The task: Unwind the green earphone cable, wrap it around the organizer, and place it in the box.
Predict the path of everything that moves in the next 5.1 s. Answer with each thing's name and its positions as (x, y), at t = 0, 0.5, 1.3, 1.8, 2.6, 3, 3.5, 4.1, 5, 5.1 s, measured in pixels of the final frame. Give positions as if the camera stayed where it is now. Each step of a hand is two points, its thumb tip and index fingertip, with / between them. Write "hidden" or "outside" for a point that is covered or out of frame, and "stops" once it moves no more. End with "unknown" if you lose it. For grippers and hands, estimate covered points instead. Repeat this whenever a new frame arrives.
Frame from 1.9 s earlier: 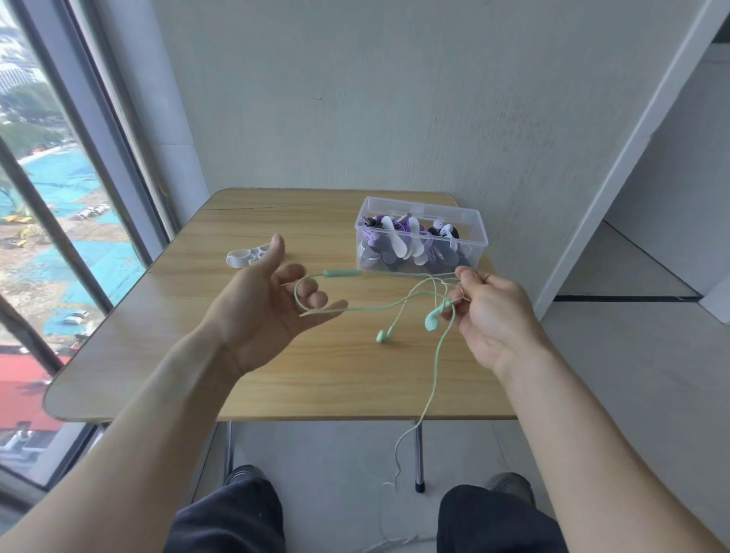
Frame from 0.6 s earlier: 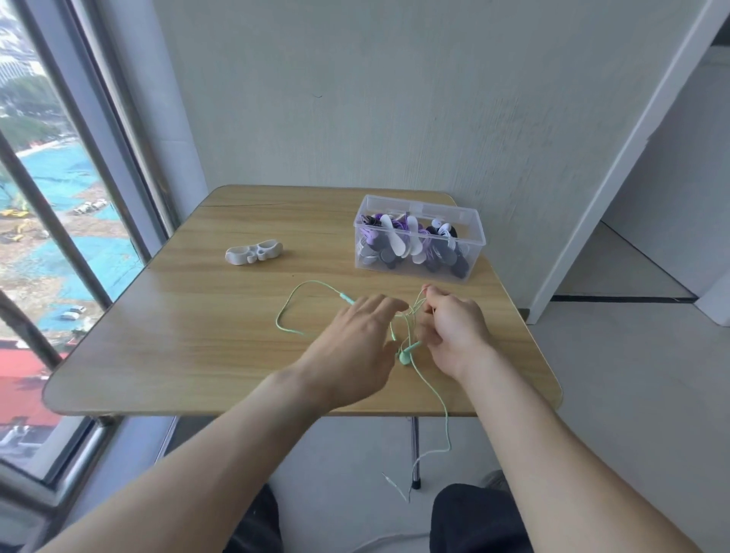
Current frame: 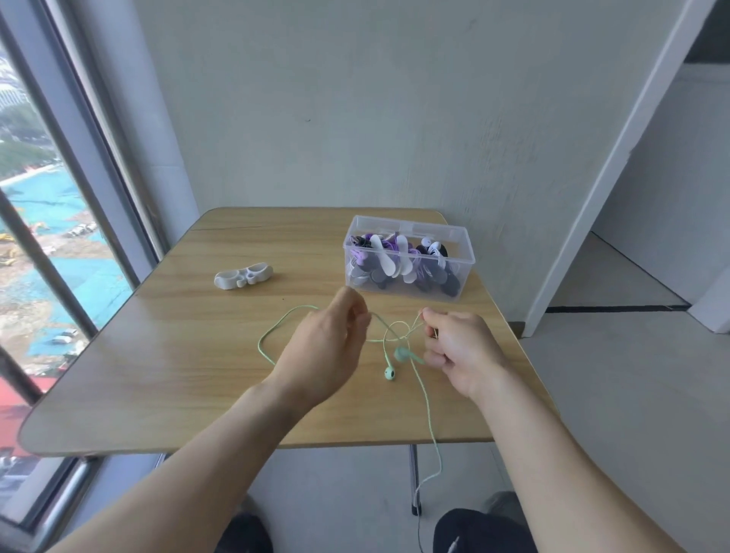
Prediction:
green wired earphones: (397, 334) (352, 335) (394, 319) (364, 326) (335, 313) (370, 363) (372, 343) (345, 364) (338, 361) (347, 376)
left hand: (362, 312)/(359, 318) (203, 354)/(201, 328) (385, 338)/(386, 327) (354, 305)/(367, 303) (303, 287)/(317, 284) (368, 337)/(364, 293) (369, 315)/(371, 332) (351, 301)/(353, 316) (339, 292)/(332, 268) (376, 304)/(384, 302)
right hand: (424, 315)/(419, 320) (428, 317)/(422, 330) (435, 287)/(425, 297) (386, 315)/(393, 279) (483, 302)/(470, 295) (420, 304)/(415, 308) (388, 310)/(391, 308) (369, 308)/(365, 293) (400, 285)/(393, 296) (386, 285)/(378, 294)

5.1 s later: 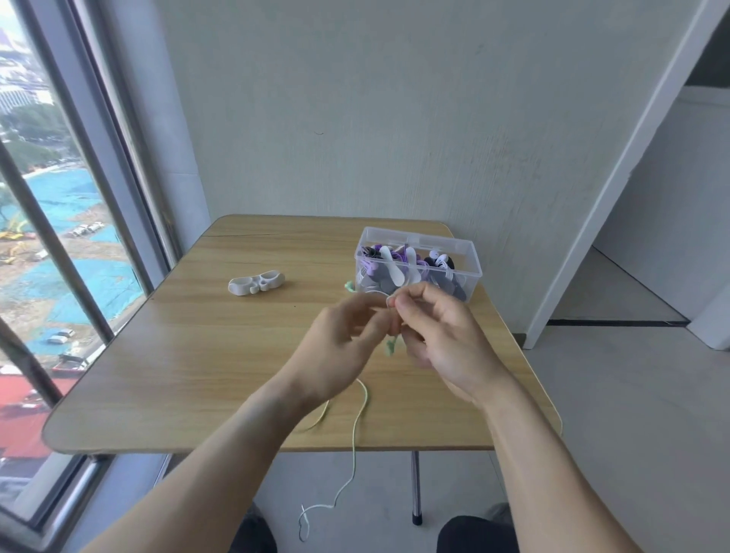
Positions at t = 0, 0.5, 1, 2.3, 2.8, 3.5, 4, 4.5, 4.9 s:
green wired earphones: (362, 383) (361, 345) (356, 374) (410, 353) (394, 348) (363, 338) (403, 348) (396, 339) (397, 346)
left hand: (390, 314)/(398, 313) (357, 312)/(358, 313) (371, 322)/(383, 311) (327, 350)/(322, 362) (360, 359)/(355, 394) (353, 334)/(356, 372) (299, 278)/(318, 279) (332, 343)/(346, 345) (326, 319)/(336, 327)
right hand: (400, 296)/(392, 305) (475, 293)/(473, 287) (408, 332)/(402, 285) (472, 300)/(476, 304) (406, 300)/(405, 313) (372, 325)/(374, 338) (423, 325)/(426, 339) (349, 398)/(360, 413) (401, 316)/(401, 335)

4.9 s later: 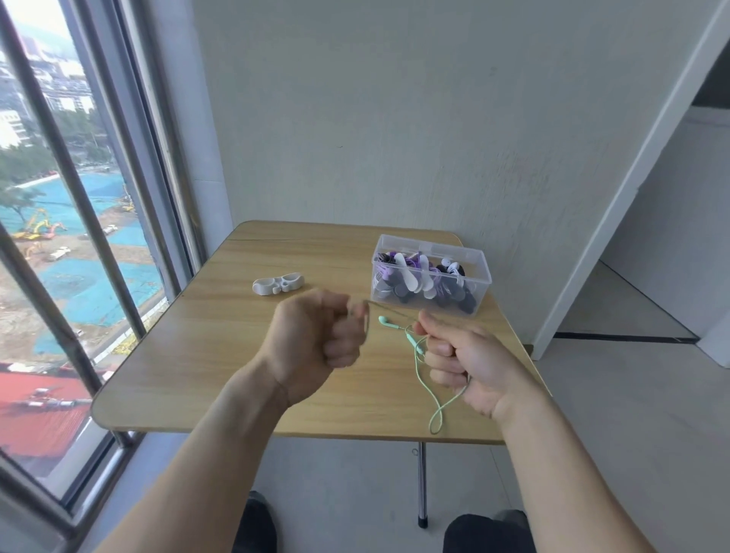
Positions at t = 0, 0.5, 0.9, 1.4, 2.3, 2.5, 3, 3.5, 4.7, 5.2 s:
green wired earphones: (413, 341) (413, 341) (422, 333) (389, 330) (363, 341) (367, 335) (410, 340) (404, 343) (333, 349) (346, 316)
left hand: (350, 315)/(361, 321) (338, 323)/(348, 330) (340, 317)/(359, 319) (355, 321)/(355, 328) (349, 321)/(362, 324) (338, 322)/(351, 326) (321, 303)/(322, 300) (373, 324)/(378, 365) (323, 288)/(334, 295) (325, 285)/(325, 314)
right hand: (416, 315)/(416, 333) (433, 312)/(431, 333) (346, 369)/(347, 384) (401, 327)/(412, 363) (367, 347)/(382, 368) (352, 360)/(371, 382) (440, 315)/(440, 329) (393, 318)/(397, 334) (342, 376)/(337, 396) (381, 334)/(383, 352)

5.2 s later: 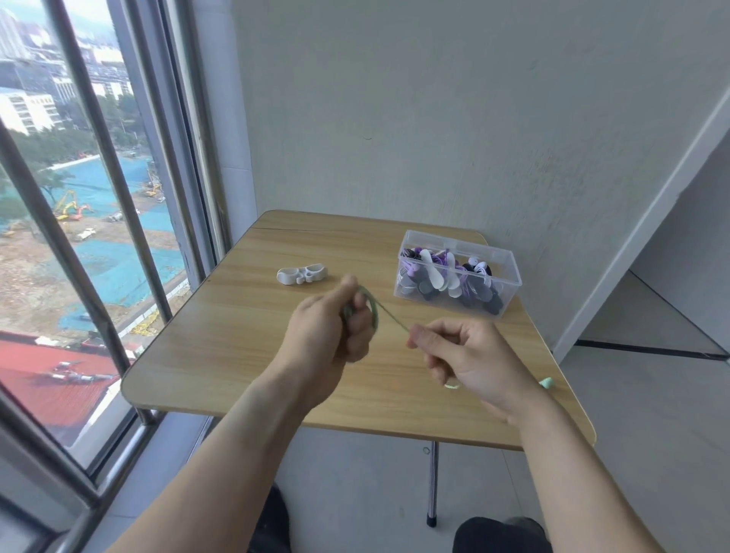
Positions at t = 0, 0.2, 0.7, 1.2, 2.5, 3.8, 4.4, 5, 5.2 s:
green wired earphones: (376, 310) (356, 332) (384, 326) (371, 354) (359, 299) (355, 323) (359, 343) (357, 328) (364, 324)
left hand: (356, 277)/(357, 307) (322, 274)/(339, 273) (373, 290)/(369, 336) (365, 311)/(371, 335) (341, 269)/(341, 295) (340, 315)/(353, 341) (341, 329)/(339, 339) (332, 303)/(330, 297) (335, 303)/(332, 289)
right hand: (411, 330)/(412, 349) (380, 358)/(370, 379) (418, 325)/(421, 349) (387, 337)/(391, 363) (400, 329)/(393, 348) (353, 324)/(344, 322) (353, 338)/(346, 347) (364, 343)/(350, 348) (368, 345)/(350, 345)

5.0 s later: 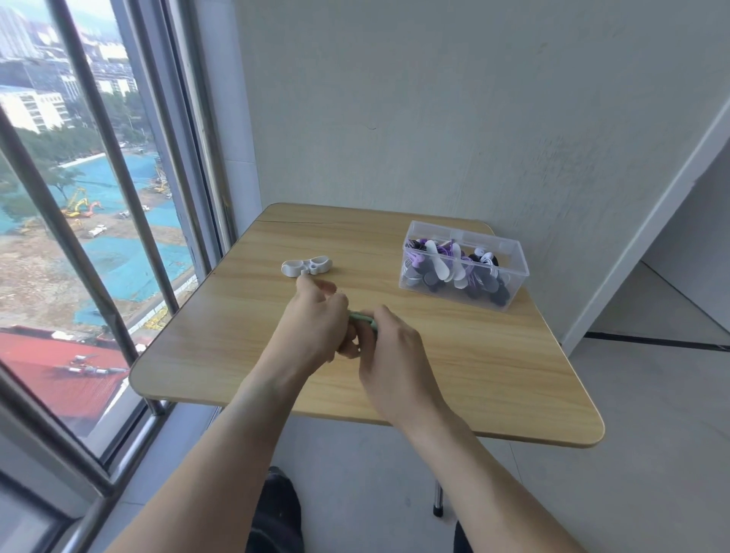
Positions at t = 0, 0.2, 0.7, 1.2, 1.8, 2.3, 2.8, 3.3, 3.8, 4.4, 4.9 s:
green wired earphones: (362, 319) (368, 315) (376, 314) (402, 304) (422, 310) (416, 315) (413, 319) (411, 313) (392, 321) (427, 302) (407, 289)
white cable organizer: (306, 266) (306, 266) (306, 266) (346, 298) (389, 324) (388, 318) (384, 311) (394, 313) (366, 293) (407, 308) (395, 296)
left hand: (336, 294)/(334, 288) (338, 294)/(336, 281) (319, 275)/(321, 242) (339, 273)/(345, 290) (406, 298)/(412, 321) (419, 324)/(402, 327) (404, 313)/(389, 319) (440, 313)/(392, 325) (385, 269)/(372, 303) (430, 311)/(407, 301) (394, 309)/(411, 281)
right hand: (368, 334)/(354, 339) (372, 336)/(354, 336) (390, 303)/(385, 301) (413, 294)/(403, 299) (428, 299)/(411, 295) (422, 304)/(406, 302) (416, 312)/(409, 333) (419, 327)/(417, 339) (396, 322)/(379, 347) (419, 309)/(402, 311) (417, 295)/(412, 292)

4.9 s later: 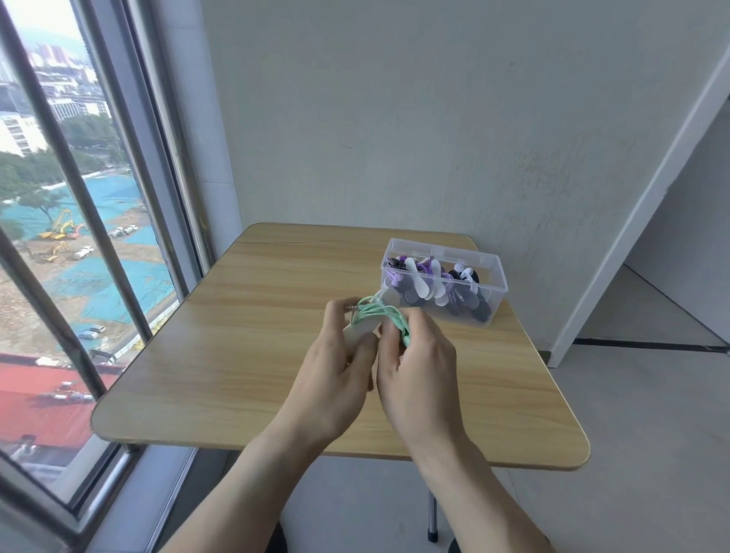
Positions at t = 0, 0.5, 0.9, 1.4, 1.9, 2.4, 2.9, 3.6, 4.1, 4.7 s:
green wired earphones: (380, 315) (383, 322) (359, 327) (360, 332) (357, 347) (360, 348) (374, 346) (395, 351) (382, 343) (379, 357)
white cable organizer: (367, 323) (364, 335) (346, 337) (354, 342) (352, 340) (364, 347) (377, 354) (397, 360) (379, 350) (369, 340)
left hand: (367, 336)/(382, 308) (370, 334)/(380, 327) (343, 335)/(354, 330) (348, 337)/(351, 336) (352, 346)/(341, 351) (357, 347)/(340, 357) (370, 337)/(344, 364) (386, 344)/(384, 363) (370, 333)/(377, 351) (355, 339)/(370, 356)
right hand: (390, 320)/(386, 317) (392, 325)/(393, 331) (366, 335)/(365, 339) (367, 339)/(357, 337) (359, 353)/(352, 353) (365, 354)/(361, 349) (384, 350)/(369, 333) (400, 352)/(390, 343) (383, 344)/(387, 334) (373, 348)/(367, 333)

